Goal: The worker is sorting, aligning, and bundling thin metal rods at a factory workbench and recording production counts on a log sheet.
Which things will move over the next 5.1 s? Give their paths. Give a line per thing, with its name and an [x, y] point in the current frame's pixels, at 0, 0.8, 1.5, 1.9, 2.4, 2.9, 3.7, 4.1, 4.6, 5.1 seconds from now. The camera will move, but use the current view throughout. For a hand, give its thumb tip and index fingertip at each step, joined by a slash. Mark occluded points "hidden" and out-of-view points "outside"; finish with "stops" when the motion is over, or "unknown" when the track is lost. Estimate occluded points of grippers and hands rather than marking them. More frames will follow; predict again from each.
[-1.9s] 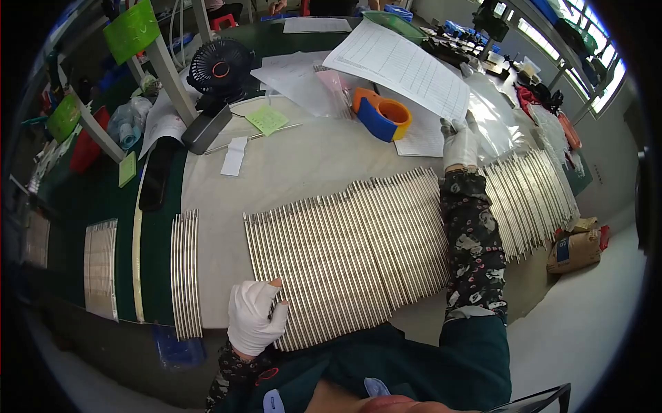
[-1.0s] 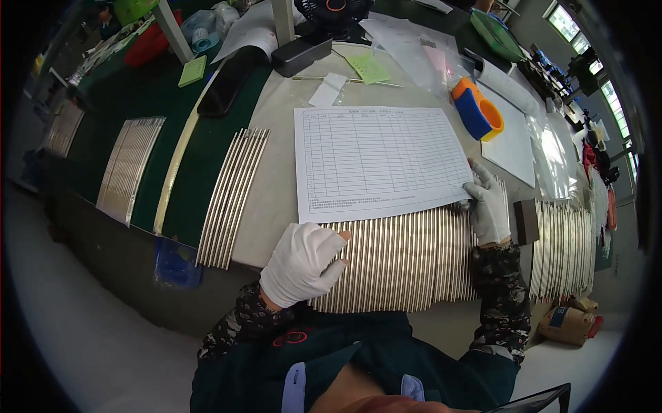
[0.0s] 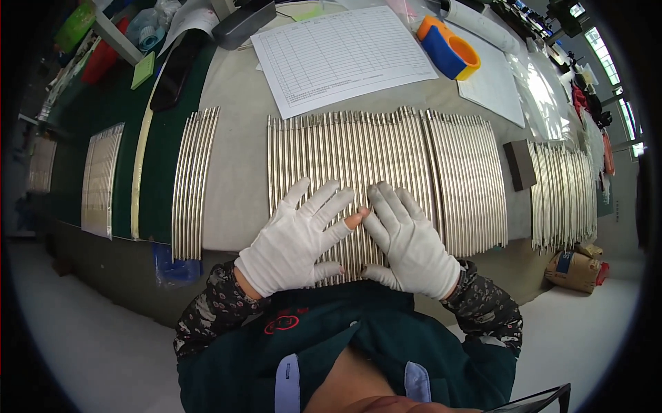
wide row of metal rods: [385, 188] [389, 188] [392, 188] [395, 188] [398, 188] [409, 194] stops
single thin metal rod: hidden hidden hidden hidden hidden [378, 182] [393, 178] [394, 182] [395, 181] [400, 183]
dark brown sanding block: [519, 164] [519, 164] [519, 164] [519, 164] [519, 164] [519, 164] [519, 164] [511, 155] [482, 158] [444, 136]
left hand: [339, 272]/[365, 214] [334, 272]/[360, 213] [323, 270]/[351, 213] [326, 268]/[358, 212] [350, 195]/[371, 148] [371, 115]/[372, 109] [397, 92]/[390, 99] [397, 87]/[390, 93] [392, 87]/[389, 92] [401, 87]/[395, 92]
right hand: [361, 276]/[367, 208] [372, 286]/[384, 221] [370, 288]/[380, 226] [375, 287]/[389, 225] [388, 285]/[395, 233] [385, 280]/[389, 235] [396, 277]/[411, 231] [506, 152]/[531, 139] [473, 163]/[507, 128] [424, 146]/[460, 118]

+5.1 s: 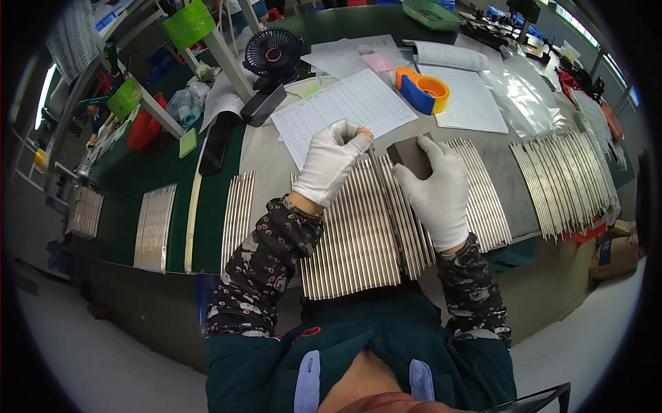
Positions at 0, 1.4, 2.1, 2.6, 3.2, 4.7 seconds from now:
wide row of metal rods: [398, 215] [398, 215] [391, 210] [381, 214] [384, 220] [391, 215]
single thin metal rod: [387, 204] [387, 219] hidden hidden hidden hidden
dark brown sanding block: [412, 160] [508, 167] stops
left hand: [369, 133]/[368, 138] [369, 150]/[362, 155] [395, 292]/[412, 249] unknown
right hand: [398, 172]/[423, 142] [500, 168]/[518, 154] [428, 273]/[427, 218] [389, 296]/[384, 239] [461, 227]/[475, 187] [438, 316]/[421, 281]

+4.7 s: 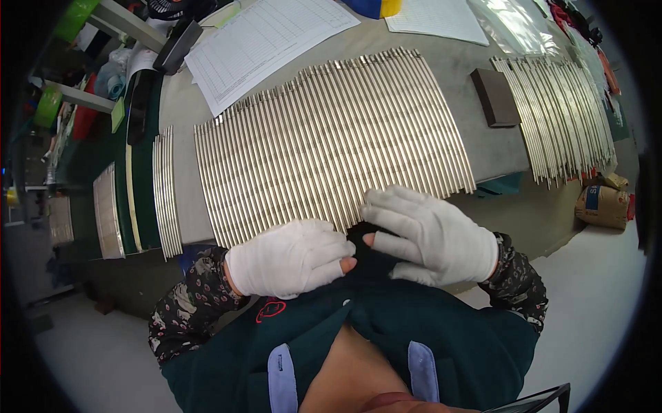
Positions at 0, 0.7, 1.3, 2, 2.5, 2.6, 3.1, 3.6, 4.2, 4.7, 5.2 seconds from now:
printed log sheet: [266, 43] [266, 43] [266, 43] [266, 43] [267, 41] [267, 41] [231, 41] [291, 92] stops
wide row of metal rods: [333, 147] [320, 167] stops
left hand: [334, 272]/[352, 263] [234, 198]/[225, 168] [240, 197]/[231, 169] [241, 201]/[233, 170] [248, 200]/[239, 170] [251, 203]/[240, 169] [244, 205]/[236, 172] [237, 202]/[231, 175] [237, 197]/[230, 166] [245, 191]/[237, 161] [133, 124]/[133, 122]
right hand: [399, 279]/[371, 237] [374, 341]/[372, 325] [368, 341]/[374, 330] [377, 61]/[372, 55] [312, 48]/[291, 43] [313, 50]/[299, 46] [316, 31]/[296, 24] [332, 136]/[326, 124] [358, 120]/[360, 115] [320, 82]/[316, 76] [323, 110]/[320, 111]

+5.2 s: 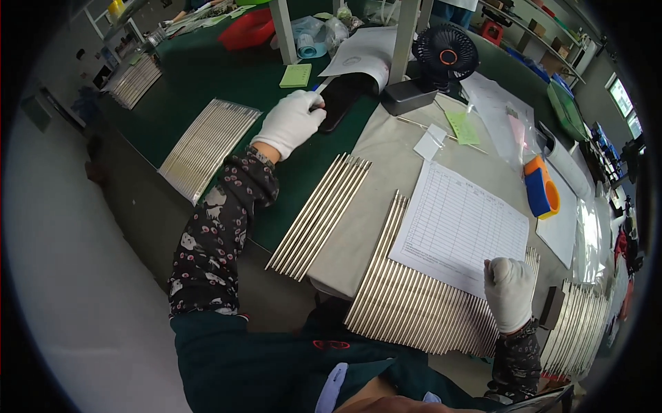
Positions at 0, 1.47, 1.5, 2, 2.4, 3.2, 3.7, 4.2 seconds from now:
printed log sheet: [461, 227] [461, 227] [461, 227] [462, 224] [474, 212] [463, 236] stops
pen with blue end: [320, 89] [486, 286] [487, 291] [486, 288] [514, 263] [525, 285] [539, 209] [498, 178]
left hand: [322, 111]/[318, 106] [404, 285]/[414, 268] [402, 273]/[416, 255] [397, 256]/[406, 244] [423, 231]/[425, 229] [406, 273]/[411, 269] [417, 269]/[421, 262] [454, 256]/[447, 218]
right hand: [487, 264]/[496, 271] [468, 289]/[481, 279] [475, 297]/[486, 285] [488, 283]/[488, 272] [514, 261]/[515, 253] [514, 287]/[525, 278] [548, 189]/[518, 178] [475, 171]/[474, 172]

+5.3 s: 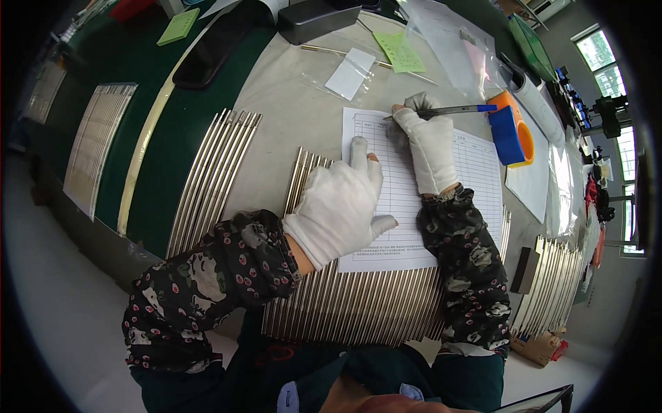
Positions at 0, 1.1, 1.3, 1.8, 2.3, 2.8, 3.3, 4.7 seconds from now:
pen with blue end: [442, 110] [442, 113] [429, 111] [423, 114] [419, 113] [419, 114] [419, 115] [449, 121]
right hand: [394, 108]/[400, 113] [397, 102]/[401, 112] [376, 113]/[389, 122] [372, 121]/[381, 126] [368, 120]/[382, 128] [370, 121]/[379, 126] [369, 122]/[381, 129] [403, 118]/[411, 129]

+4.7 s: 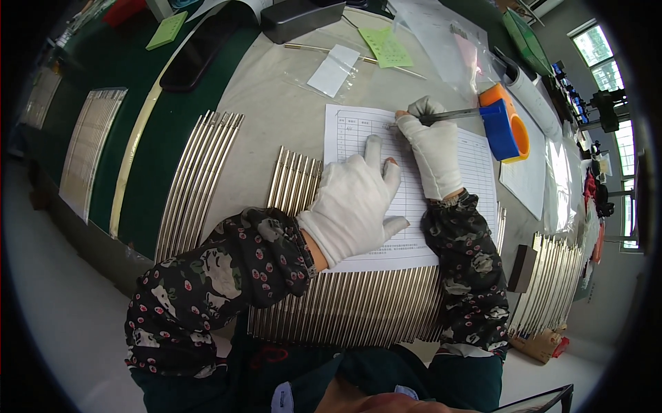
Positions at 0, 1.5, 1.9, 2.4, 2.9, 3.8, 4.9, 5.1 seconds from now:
left hand: [391, 220]/[383, 163] [385, 215]/[373, 166] stops
right hand: [398, 114]/[407, 125] [383, 122]/[394, 128] [385, 122]/[394, 127] stops

